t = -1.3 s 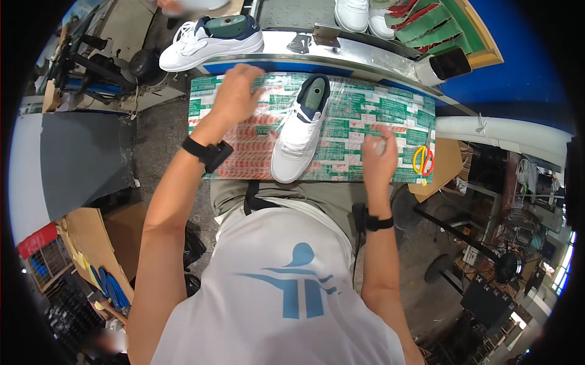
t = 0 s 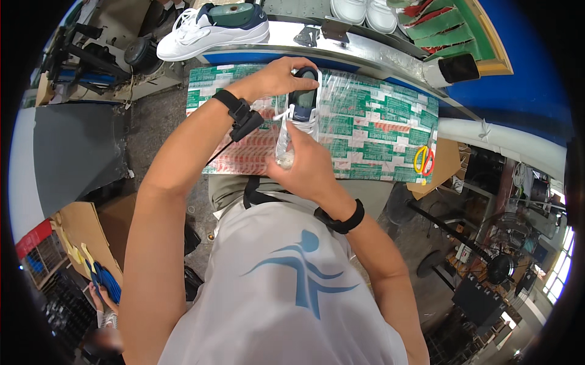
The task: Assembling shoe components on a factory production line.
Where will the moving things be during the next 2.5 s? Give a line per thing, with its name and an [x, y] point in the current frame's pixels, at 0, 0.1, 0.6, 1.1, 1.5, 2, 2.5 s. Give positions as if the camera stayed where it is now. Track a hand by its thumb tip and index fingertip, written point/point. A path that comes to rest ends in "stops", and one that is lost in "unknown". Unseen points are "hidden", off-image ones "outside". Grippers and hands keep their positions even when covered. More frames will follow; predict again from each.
small white cloth wad: [286, 160] [269, 184] [310, 169] [317, 205] [333, 185] [327, 182] [316, 183]
left hand: [316, 86]/[315, 73] [317, 85]/[316, 72] [323, 94]/[311, 69] [312, 90]/[307, 71] [304, 89]/[302, 71] [314, 90]/[306, 69] [314, 91]/[305, 69]
right hand: [267, 169]/[286, 129] [253, 192]/[266, 150] [298, 169]/[316, 125] [302, 208]/[319, 161] [322, 192]/[330, 146] [309, 190]/[323, 145] [304, 187]/[320, 142]

